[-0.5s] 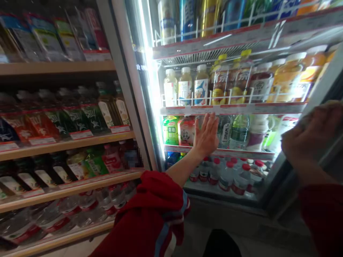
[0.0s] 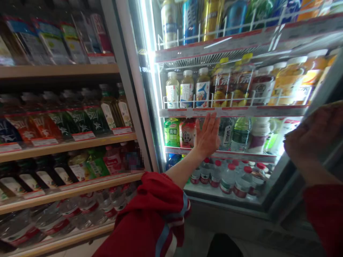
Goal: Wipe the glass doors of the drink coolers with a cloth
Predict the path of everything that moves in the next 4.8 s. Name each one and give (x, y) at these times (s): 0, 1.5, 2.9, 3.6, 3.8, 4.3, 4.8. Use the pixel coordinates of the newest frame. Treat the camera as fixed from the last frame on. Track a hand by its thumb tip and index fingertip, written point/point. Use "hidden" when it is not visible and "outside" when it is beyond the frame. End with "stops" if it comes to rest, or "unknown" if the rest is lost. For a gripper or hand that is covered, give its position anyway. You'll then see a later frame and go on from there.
small beige cloth: (319, 116) (182, 103) (152, 112) (177, 98) (187, 97) (205, 98) (235, 94)
left hand: (216, 135)/(218, 119) (167, 131)/(163, 116) (160, 134)/(152, 121) (173, 128)/(169, 113) (179, 129)/(175, 114) (193, 128)/(188, 112) (208, 128)/(206, 109)
right hand: (293, 128)/(319, 110) (181, 118)/(175, 106) (155, 123)/(146, 115) (178, 112)/(171, 102) (185, 112)/(180, 100) (201, 113)/(197, 100) (226, 111)/(225, 97)

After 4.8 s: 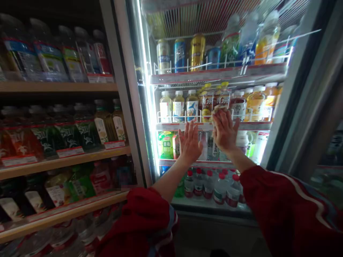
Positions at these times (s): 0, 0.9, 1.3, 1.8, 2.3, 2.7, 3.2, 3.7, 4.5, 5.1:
small beige cloth: (220, 113) (259, 113) (287, 113) (276, 107) (266, 101) (250, 99) (219, 99) (183, 106) (154, 112) (146, 118)
left hand: (199, 141)/(197, 125) (219, 140)/(222, 122) (225, 137)/(229, 119) (215, 134)/(216, 119) (202, 133)/(201, 118) (188, 132)/(186, 117) (174, 131)/(170, 116) (166, 135)/(161, 121) (159, 144)/(155, 131) (160, 147)/(154, 133)
right hand: (214, 126)/(212, 115) (247, 128)/(251, 115) (269, 126)/(276, 113) unknown

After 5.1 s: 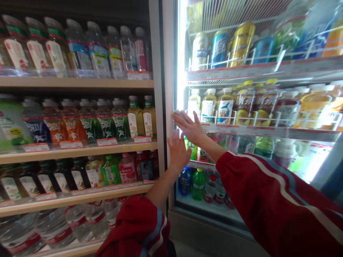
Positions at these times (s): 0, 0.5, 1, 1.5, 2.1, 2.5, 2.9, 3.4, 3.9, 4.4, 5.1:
small beige cloth: (177, 116) (186, 115) (207, 108) (224, 108) (235, 112) (237, 113) (237, 114) (237, 112) (216, 124) (185, 137) (187, 149)
left hand: (188, 146)/(183, 132) (192, 147)/(187, 132) (201, 146)/(196, 132) (203, 149)/(199, 134) (203, 151)/(199, 136) (202, 151)/(200, 136) (203, 152)/(200, 136) (202, 152)/(199, 136) (196, 157)/(194, 142) (180, 174)/(178, 160) (182, 180)/(180, 165)
right hand: (183, 127)/(172, 122) (190, 128)/(180, 120) (207, 124)/(199, 114) (220, 125)/(214, 115) (228, 127)/(225, 117) (228, 127)/(225, 116) (229, 127)/(226, 116) (228, 128)/(226, 117) (216, 138)/(209, 126) (191, 150)/(179, 142) (193, 159)/(183, 150)

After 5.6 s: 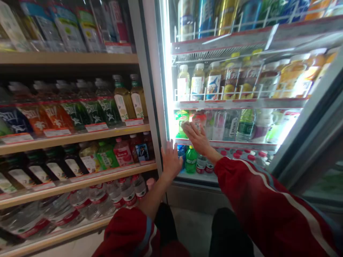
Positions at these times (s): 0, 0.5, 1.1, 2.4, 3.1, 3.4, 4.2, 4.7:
small beige cloth: (187, 127) (192, 128) (200, 132) (219, 125) (223, 131) (225, 128) (237, 125) (247, 129)
left hand: (180, 156)/(176, 143) (185, 154)/(183, 141) (190, 156)/(188, 141) (198, 153)/(197, 138) (203, 153)/(202, 137) (205, 152)/(205, 136) (217, 150)/(220, 134) (228, 152)/(231, 137)
right hand: (191, 138)/(181, 130) (196, 140)/(187, 131) (204, 143)/(195, 133) (219, 139)/(213, 128) (225, 143)/(219, 131) (226, 142)/(220, 131) (235, 140)/(230, 128) (245, 142)/(241, 130)

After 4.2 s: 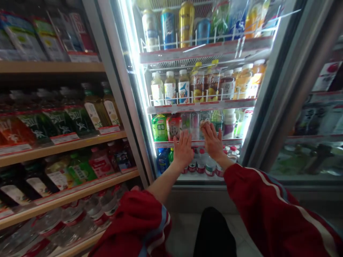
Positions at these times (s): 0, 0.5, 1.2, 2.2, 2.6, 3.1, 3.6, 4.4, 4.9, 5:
small beige cloth: (205, 126) (214, 128) (221, 133) (246, 127) (254, 133) (231, 126) (176, 129) (151, 140) (154, 144) (157, 140)
left hand: (191, 149)/(191, 135) (200, 150)/(201, 137) (209, 150)/(211, 137) (231, 147)/(235, 133) (226, 148)/(229, 135) (192, 150)/(192, 137) (164, 155)/(162, 141) (148, 160)/(146, 145) (152, 163)/(149, 151) (153, 164)/(150, 151)
right hand: (205, 139)/(200, 129) (214, 139)/(210, 129) (221, 144)/(217, 133) (245, 139)/(242, 128) (250, 142)/(250, 131) (225, 138)/(226, 126) (180, 141)/(173, 131) (158, 148)/(147, 141) (161, 153)/(151, 145) (162, 151)/(153, 142)

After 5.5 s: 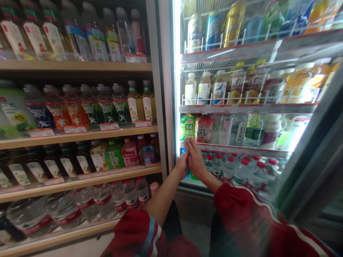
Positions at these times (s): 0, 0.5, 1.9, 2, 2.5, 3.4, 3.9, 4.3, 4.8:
small beige cloth: (188, 142) (193, 152) (203, 140) (205, 137) (232, 122) (202, 147) (196, 144) (190, 141) (190, 142)
left hand: (187, 152)/(192, 149) (195, 162)/(198, 164) (191, 165)/(190, 152) (194, 166)/(193, 152) (198, 166)/(196, 152) (197, 165)/(197, 151) (188, 165)/(188, 150) (185, 164)/(184, 149) (183, 164)/(182, 149)
right hand: (190, 154)/(187, 140) (196, 165)/(190, 153) (204, 152)/(198, 142) (206, 151)/(200, 141) (222, 138)/(222, 126) (205, 159)/(197, 150) (199, 153)/(192, 143) (195, 152)/(187, 143) (193, 152)/(186, 143)

